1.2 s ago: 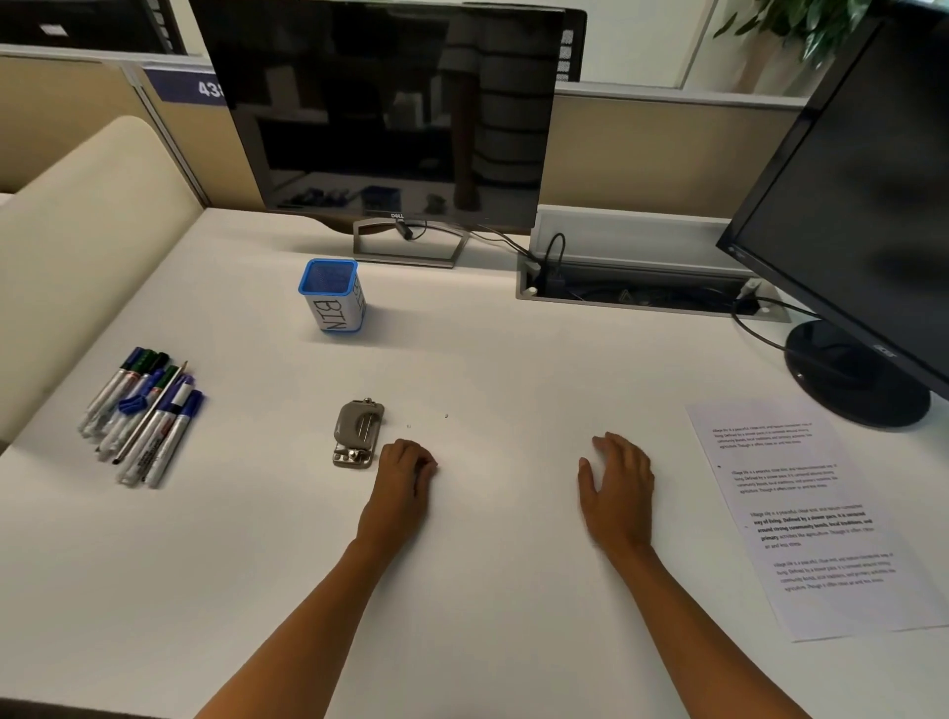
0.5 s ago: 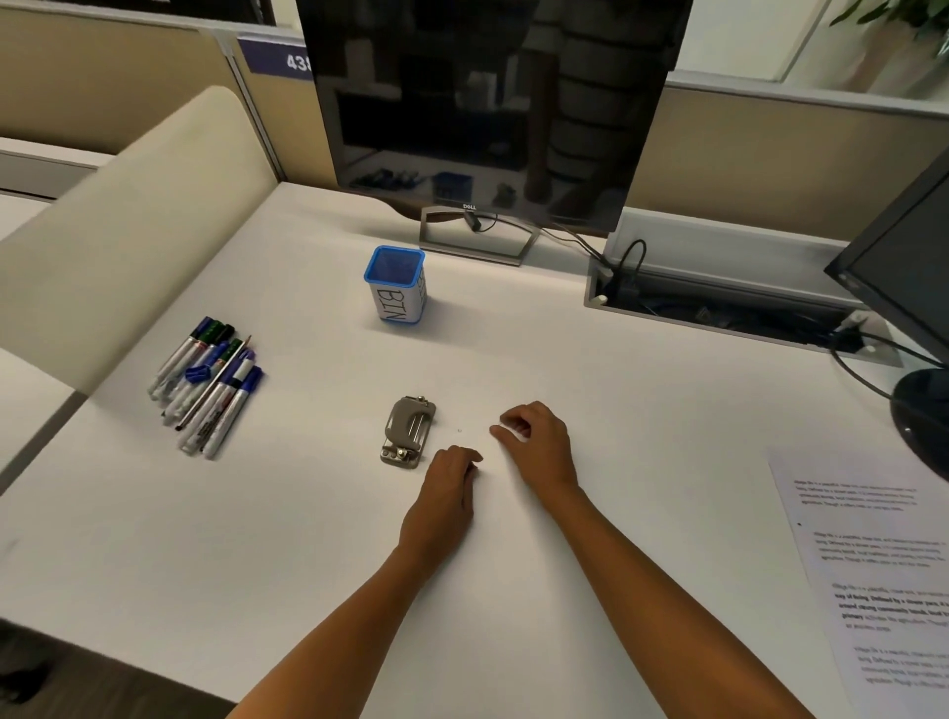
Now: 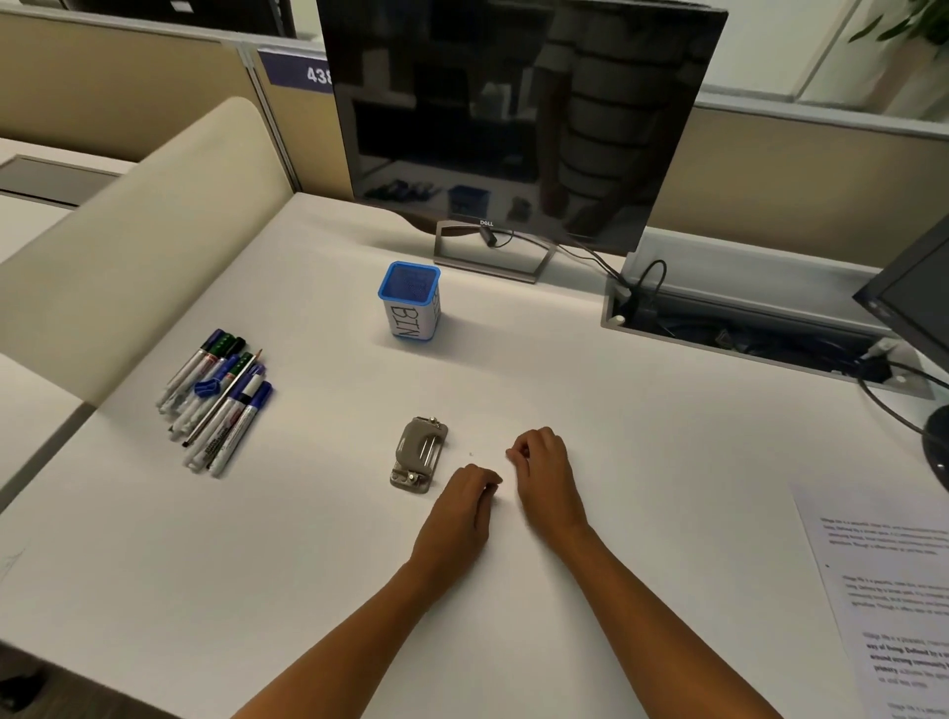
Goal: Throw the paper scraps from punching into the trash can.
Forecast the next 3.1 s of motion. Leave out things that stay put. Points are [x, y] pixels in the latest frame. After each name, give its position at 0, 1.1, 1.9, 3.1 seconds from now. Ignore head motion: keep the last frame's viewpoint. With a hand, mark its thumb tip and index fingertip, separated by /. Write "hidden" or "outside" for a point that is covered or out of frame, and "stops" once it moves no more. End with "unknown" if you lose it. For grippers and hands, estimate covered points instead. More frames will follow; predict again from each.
tiny paper scrap: [509, 451] [513, 443] [514, 446] [416, 274]
tiny paper scrap: [472, 452] [472, 452] [474, 458] [389, 345]
left hand: [484, 485]/[495, 480] [489, 441]/[483, 425] [464, 457]/[466, 460] [385, 338]/[389, 336]
right hand: [515, 449]/[516, 457] [522, 446]/[519, 452] [523, 447]/[518, 451] [426, 275]/[421, 270]

